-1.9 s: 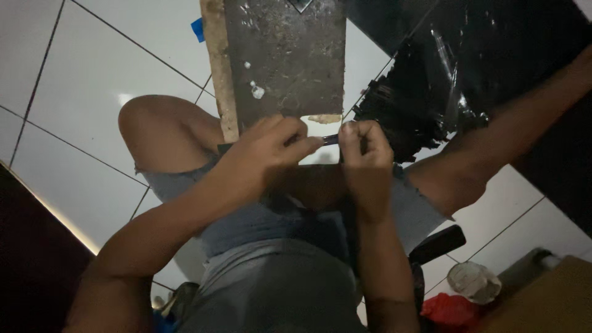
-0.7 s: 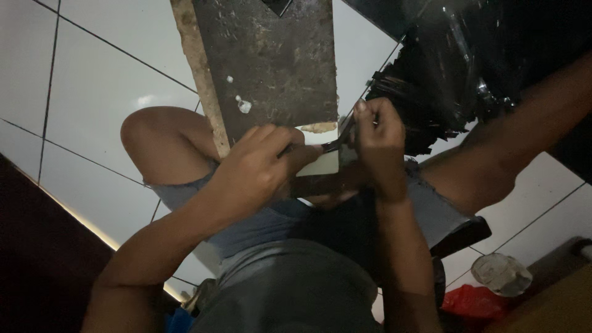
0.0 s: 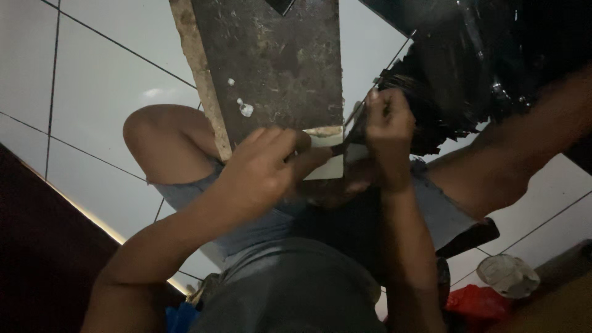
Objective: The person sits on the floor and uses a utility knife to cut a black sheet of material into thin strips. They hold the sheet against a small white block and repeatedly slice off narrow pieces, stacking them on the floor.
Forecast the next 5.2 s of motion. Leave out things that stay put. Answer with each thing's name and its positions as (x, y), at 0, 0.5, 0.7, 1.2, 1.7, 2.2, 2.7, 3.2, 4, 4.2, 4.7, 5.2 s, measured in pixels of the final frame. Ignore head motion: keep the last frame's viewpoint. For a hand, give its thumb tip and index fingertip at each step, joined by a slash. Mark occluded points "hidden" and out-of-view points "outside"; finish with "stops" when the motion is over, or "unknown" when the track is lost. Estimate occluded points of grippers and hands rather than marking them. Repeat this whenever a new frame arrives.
black strip: (346, 142) (351, 118) (355, 120) (361, 116) (368, 126) (412, 131) hidden hidden hidden hidden hidden hidden
black strip: hidden hidden hidden hidden hidden hidden hidden hidden (275, 157) (266, 158) (264, 163) (265, 165)
left hand: (308, 166)/(329, 150) (329, 175)/(329, 145) (330, 172)/(325, 143) (324, 179)/(335, 148) (326, 175)/(342, 151) (322, 168)/(344, 153) (220, 30)/(218, 5) unknown
right hand: (374, 92)/(373, 105) (380, 82)/(383, 91) (383, 81)/(384, 91) (385, 83)/(387, 95) (390, 98)/(393, 107) (475, 116)/(475, 119) (485, 116)/(497, 104) (472, 149)/(477, 143) (357, 162)/(357, 145) (344, 155)/(341, 143) (355, 183)/(352, 160) (354, 177)/(343, 168)

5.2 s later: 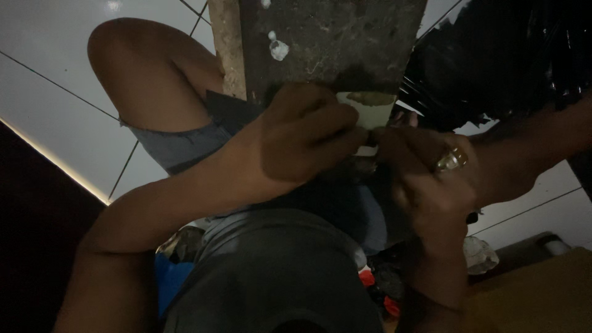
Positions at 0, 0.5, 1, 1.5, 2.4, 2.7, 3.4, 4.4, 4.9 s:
black strip: (291, 120) (328, 127) (371, 127) (377, 127) (385, 112) (402, 100) (379, 177) (279, 129) (277, 134)
left hand: (343, 149)/(357, 133) (374, 148)/(383, 123) (353, 156)/(369, 126) (353, 166)/(374, 130) (350, 149)/(379, 127) (339, 142)/(393, 129) (367, 175)/(388, 147) (323, 154)/(334, 135) (309, 161)/(332, 147)
right hand: (392, 150)/(385, 137) (411, 151)/(410, 126) (400, 112)/(396, 112) (417, 85)/(409, 96) (415, 65)/(406, 78) (435, 65)/(426, 75) (344, 237)/(359, 227) (362, 158)/(361, 140) (365, 167)/(360, 155)

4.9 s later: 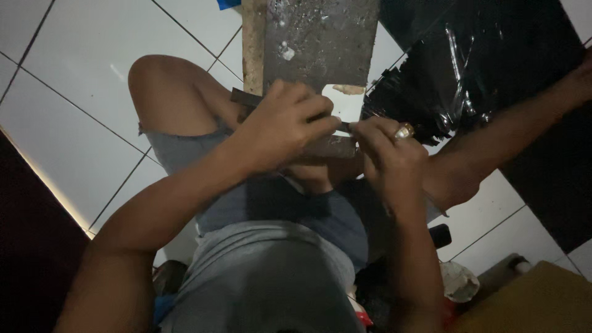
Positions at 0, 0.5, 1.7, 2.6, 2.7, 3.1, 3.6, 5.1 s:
black strip: (294, 113) (315, 124) (355, 124) (365, 118) (364, 118) (371, 112) (389, 131) hidden
left hand: (318, 136)/(336, 121) (332, 161)/(346, 122) (334, 134)/(355, 125) (341, 142)/(360, 118) (343, 141)/(360, 118) (343, 140)/(367, 121) (343, 143)/(372, 128) outside
right hand: (360, 139)/(357, 124) (374, 122)/(371, 120) (377, 105)/(372, 115) (383, 92)/(378, 102) (383, 91)/(378, 101) (385, 91)/(382, 102) (424, 107)/(421, 112) (426, 143)/(426, 134)

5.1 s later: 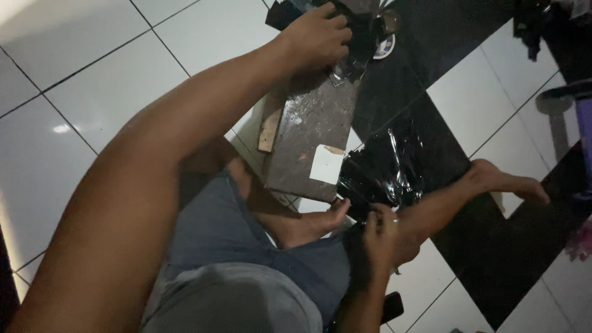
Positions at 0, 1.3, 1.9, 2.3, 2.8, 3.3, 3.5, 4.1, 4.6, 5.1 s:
black strip: hidden (288, 171) (306, 180) (322, 183) (327, 184) (333, 184) (335, 182) (341, 170) (337, 172) (343, 178)
left hand: (330, 53)/(332, 51) (308, 186)/(321, 177) (314, 199)/(329, 182) (309, 194)/(323, 183) (313, 197)/(327, 181) (316, 191)/(330, 182) (317, 192)/(330, 180) (321, 178)/(328, 166) (315, 191)/(325, 179) (320, 185)/(329, 174)
right hand: (373, 213)/(373, 206) (333, 190)/(333, 179) (344, 182)/(343, 177) (343, 174)/(339, 182) (346, 172)/(343, 179) (346, 169)/(342, 176) (348, 169)/(345, 177) (345, 201)/(349, 195) (323, 195)/(329, 187) (339, 205)/(338, 205)

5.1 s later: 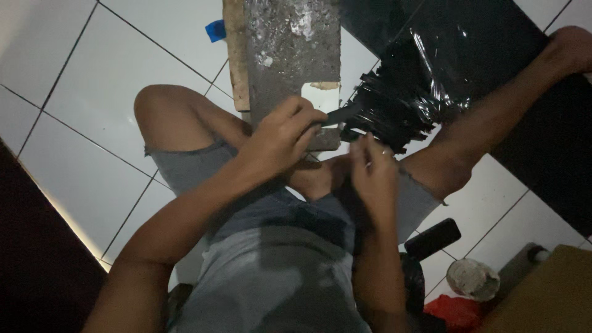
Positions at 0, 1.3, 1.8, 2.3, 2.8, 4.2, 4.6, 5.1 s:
black strip: (340, 115) (355, 115) (403, 117) (303, 124) (277, 118) (297, 136) (328, 128) (332, 129)
left hand: (317, 131)/(322, 115) (319, 140)/(341, 117) (322, 128)/(339, 98) (290, 124)/(299, 95) (316, 134)/(318, 118) (321, 159)/(328, 124) (300, 146)/(319, 128) (308, 140)/(323, 131)
right hand: (354, 146)/(356, 147) (359, 108)/(354, 115) (382, 118)/(390, 108) (352, 125)/(362, 122) (339, 134)/(340, 117) (344, 118)/(341, 122) (349, 114)/(346, 123) (351, 109)/(346, 120)

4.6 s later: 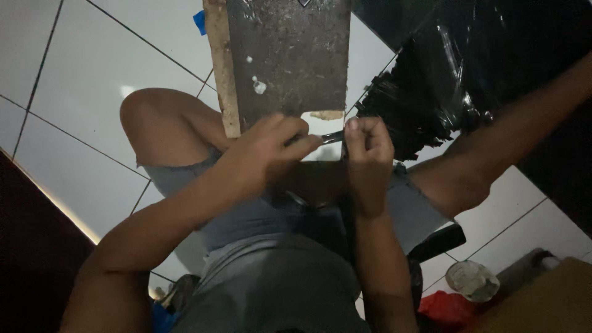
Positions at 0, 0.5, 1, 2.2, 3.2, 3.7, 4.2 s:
black strip: (327, 139) (332, 139) (336, 138) (347, 125) hidden hidden hidden
left hand: (296, 160)/(317, 142) (305, 153)/(321, 144) (305, 152)/(323, 142) (318, 152)/(335, 140) (311, 150)/(326, 128) outside outside
right hand: (352, 122)/(349, 130) (355, 115)/(349, 126) (359, 106)/(354, 118) (366, 94)/(363, 106) (447, 132)/(451, 124) (440, 134)/(452, 128) (449, 140)/(455, 134)

